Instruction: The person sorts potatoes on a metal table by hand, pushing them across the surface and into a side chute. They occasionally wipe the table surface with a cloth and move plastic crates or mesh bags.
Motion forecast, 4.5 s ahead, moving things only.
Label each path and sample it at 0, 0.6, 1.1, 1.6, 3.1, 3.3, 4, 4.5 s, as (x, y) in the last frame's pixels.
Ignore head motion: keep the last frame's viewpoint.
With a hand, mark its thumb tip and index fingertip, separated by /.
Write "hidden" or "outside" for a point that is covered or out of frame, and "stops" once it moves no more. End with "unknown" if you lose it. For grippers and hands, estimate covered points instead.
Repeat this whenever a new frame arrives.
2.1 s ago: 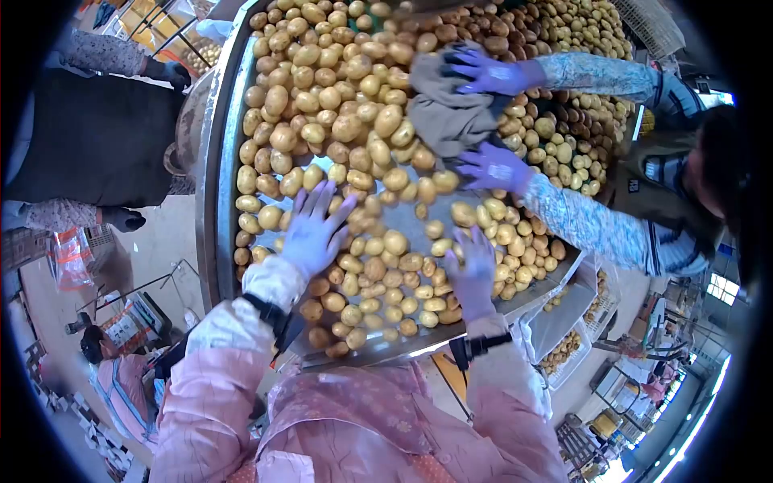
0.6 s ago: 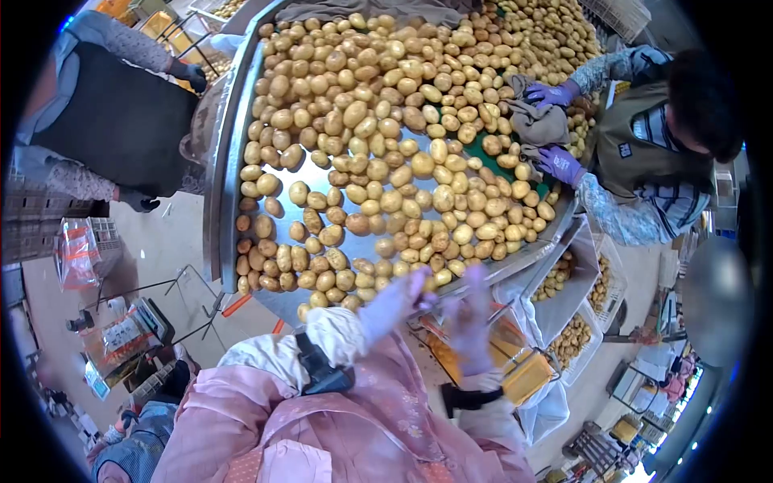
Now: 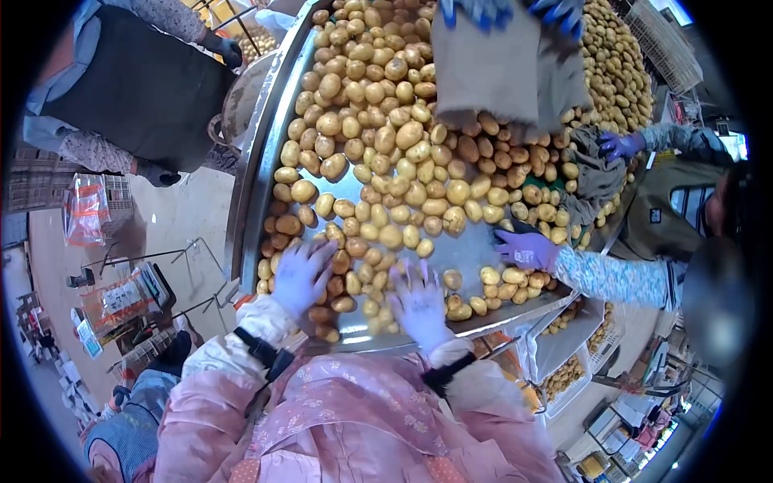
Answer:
pile of yellow potatoes: (368, 242) (379, 209) (413, 206) (403, 230) (411, 225) (414, 229) (401, 213) (428, 221)
oblong yellow potato: hidden (314, 239) (388, 284) (588, 376) hidden hidden hidden hidden
left hand: (329, 270)/(334, 250) (326, 246)/(315, 230) (373, 289)/(392, 272) (338, 306)/(354, 292) (343, 279)/(351, 253) (387, 335)/(405, 322) (355, 265)/(365, 247) (400, 342)/(421, 322)
right hand: (407, 292)/(405, 265) (350, 270)/(344, 252) (397, 309)/(413, 279) (576, 358)/(585, 355) (547, 304)/(561, 292) (504, 297)/(517, 282) (387, 267)/(390, 255) (537, 353)/(531, 348)

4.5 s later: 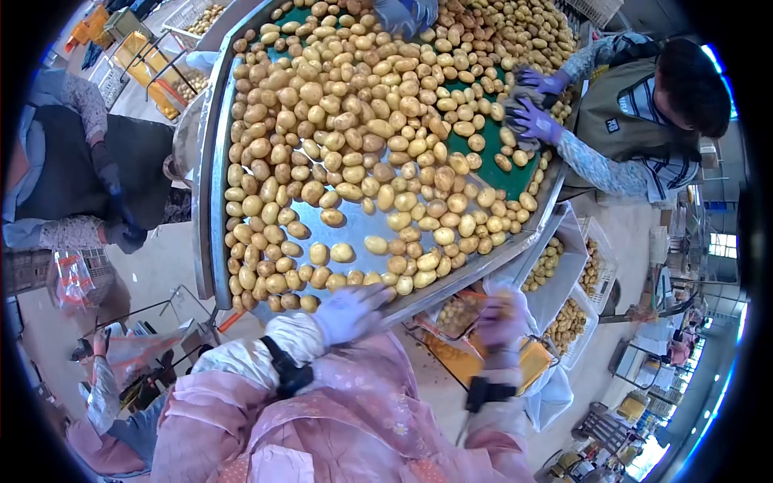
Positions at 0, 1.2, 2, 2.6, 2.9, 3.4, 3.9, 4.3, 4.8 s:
pile of yellow potatoes: (362, 193) (330, 187) (347, 173) (363, 156) (362, 170) (390, 181) (350, 184) (334, 172) (307, 143)
left hand: (372, 317)/(385, 292) (298, 198)/(296, 172) (313, 207)/(318, 191) (343, 262)/(355, 257) (323, 295)/(331, 279) (328, 249)/(329, 230) (277, 329)/(287, 308) (308, 286)/(309, 264) (244, 143)/(241, 127)
right hand: (516, 295)/(508, 292) (393, 254)/(404, 228) (338, 248)/(334, 220) (356, 251)/(351, 232) (352, 217)/(345, 203) (575, 261)/(579, 257) (547, 280)/(558, 278) (352, 264)/(365, 237) (298, 105)/(305, 82)

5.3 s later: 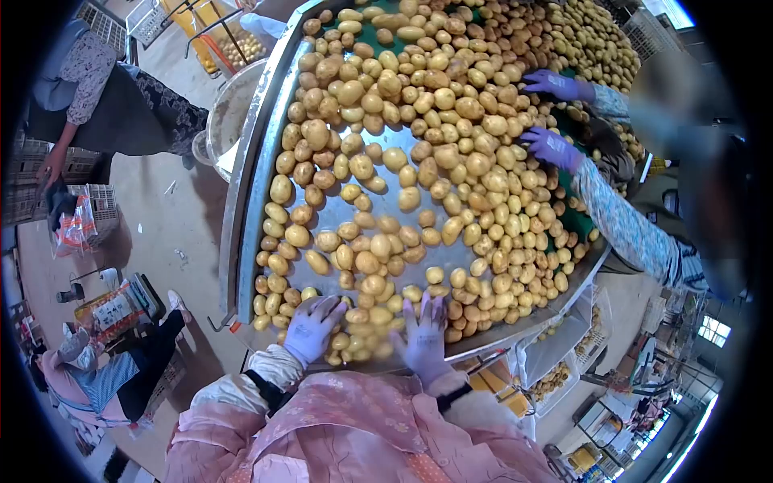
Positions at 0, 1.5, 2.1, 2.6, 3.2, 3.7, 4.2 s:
pile of yellow potatoes: (386, 242) (405, 221) (409, 264) (415, 274) (401, 258) (359, 226) (386, 237)
left hand: (330, 324)/(343, 300) (367, 215)/(376, 202) (343, 357)/(365, 348) (358, 273)/(365, 255) (367, 336)/(379, 313) (291, 236)/(292, 212) (319, 291)/(325, 262)
right hand: (398, 325)/(412, 296) (427, 288)/(429, 277) (488, 377)/(495, 369) (404, 325)/(412, 311) (437, 307)/(456, 287) (416, 147)/(432, 119) (413, 348)/(413, 324)

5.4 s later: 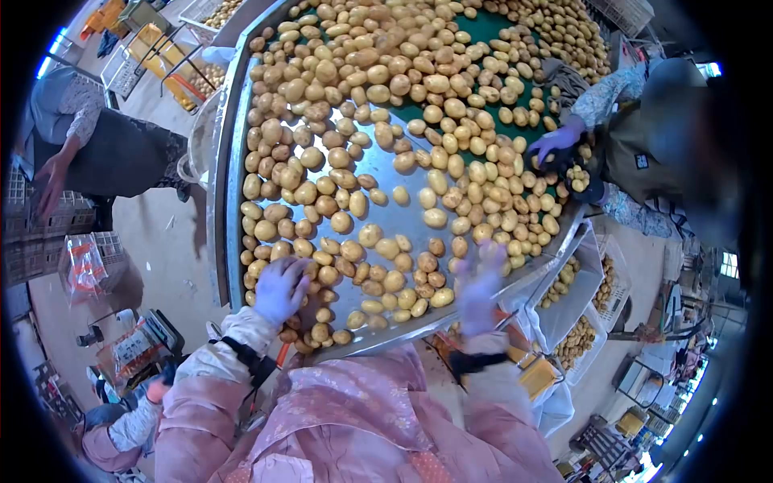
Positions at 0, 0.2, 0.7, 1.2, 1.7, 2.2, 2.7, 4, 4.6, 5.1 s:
pile of yellow potatoes: (368, 211) (355, 210) (361, 216) (384, 214) (394, 214) (394, 214) (310, 179) (385, 240) (357, 211) (337, 201)
left hand: (309, 286)/(309, 267) (340, 284)/(351, 267) (308, 260)/(303, 251) (394, 261)/(403, 241) (402, 281)/(404, 262) (257, 288)/(248, 266) (253, 211)/(255, 185) (296, 264)/(295, 239) (282, 325)/(290, 304) (307, 257)/(310, 240)
right hand: (467, 267)/(486, 245) (375, 285)/(377, 255) (337, 292)/(347, 284) (539, 316)/(551, 305) (431, 298)/(418, 287) (412, 253)/(412, 231) (337, 112)/(340, 90) (488, 282)/(502, 269) (419, 261)/(416, 232) (369, 225)/(364, 195)

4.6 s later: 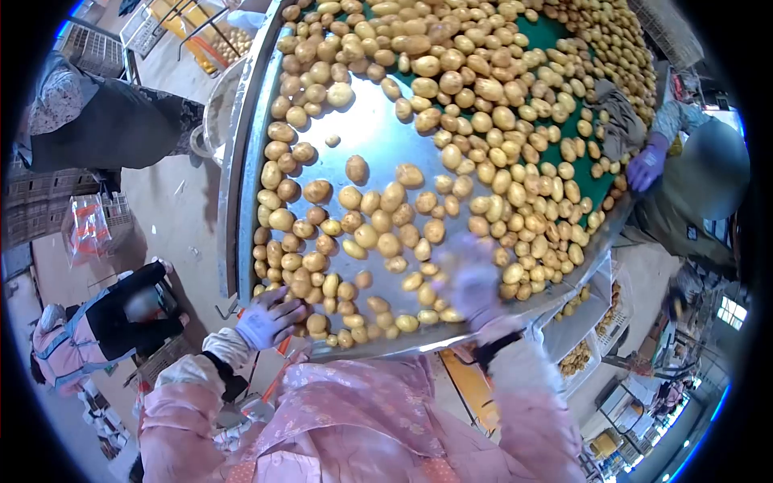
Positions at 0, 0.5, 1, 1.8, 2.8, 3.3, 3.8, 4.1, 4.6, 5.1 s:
pile of yellow potatoes: (386, 217) (367, 206) (390, 236) (420, 255) (426, 285) (426, 285) (426, 285) (398, 259) (381, 175) (360, 148)
yellow potato: hidden hidden hidden hidden hidden (440, 350) (425, 357) (575, 375) hidden hidden
left hand: (291, 323)/(302, 304) (326, 257)/(330, 239) (336, 334)/(357, 318) (352, 274)/(362, 253) (327, 286)/(329, 278) (432, 359)/(445, 339) (430, 359)/(430, 350) (343, 287)/(346, 266) (332, 312)/(330, 303) (308, 170)/(310, 139)
right hand: (443, 275)/(445, 244) (397, 234)/(396, 201) (544, 337)/(554, 330) (444, 281)/(452, 268) (496, 360)/(511, 351) (453, 368)/(453, 350) (425, 360)/(436, 350) (565, 369)/(578, 360) (392, 303)/(385, 277) (354, 111)/(359, 82)

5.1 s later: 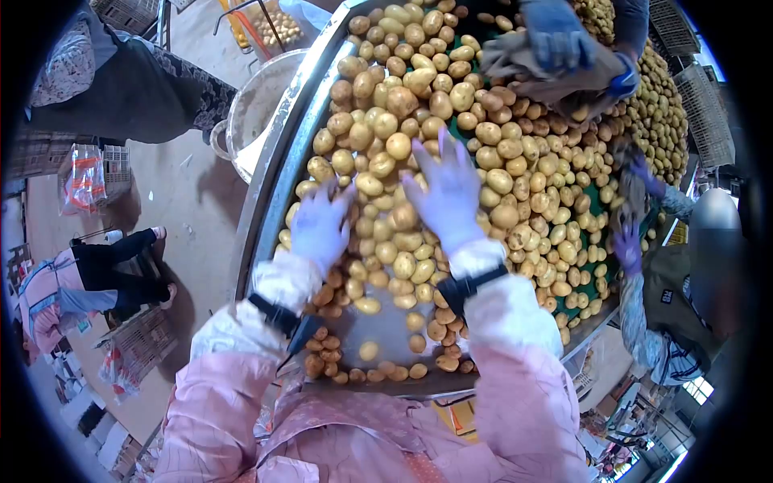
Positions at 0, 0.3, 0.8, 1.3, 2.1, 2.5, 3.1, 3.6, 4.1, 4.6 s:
pile of yellow potatoes: (399, 205) (400, 256) (410, 240) (406, 207) (426, 253) (426, 253) (442, 263) (469, 286) (469, 286) (427, 277)
large yellow potato: hidden hidden hidden hidden hidden hidden hidden (421, 383) (564, 442) hidden
left hand: (344, 223)/(352, 190) (348, 337)/(357, 313) (367, 266)/(376, 255) (339, 282)/(346, 270) (335, 224)/(338, 218) (445, 428)/(459, 411) (381, 324)/(387, 303) (408, 384)/(410, 366) (424, 418)/(448, 406) (304, 382)/(316, 370)
right hand: (409, 176)/(422, 145) (417, 317)/(430, 289) (437, 267)/(437, 252) (362, 202)/(356, 190) (433, 330)/(434, 317) (459, 406)/(443, 394) (452, 353)/(466, 337) (448, 382)/(438, 363) (580, 437)/(580, 427) (396, 365)/(396, 344)

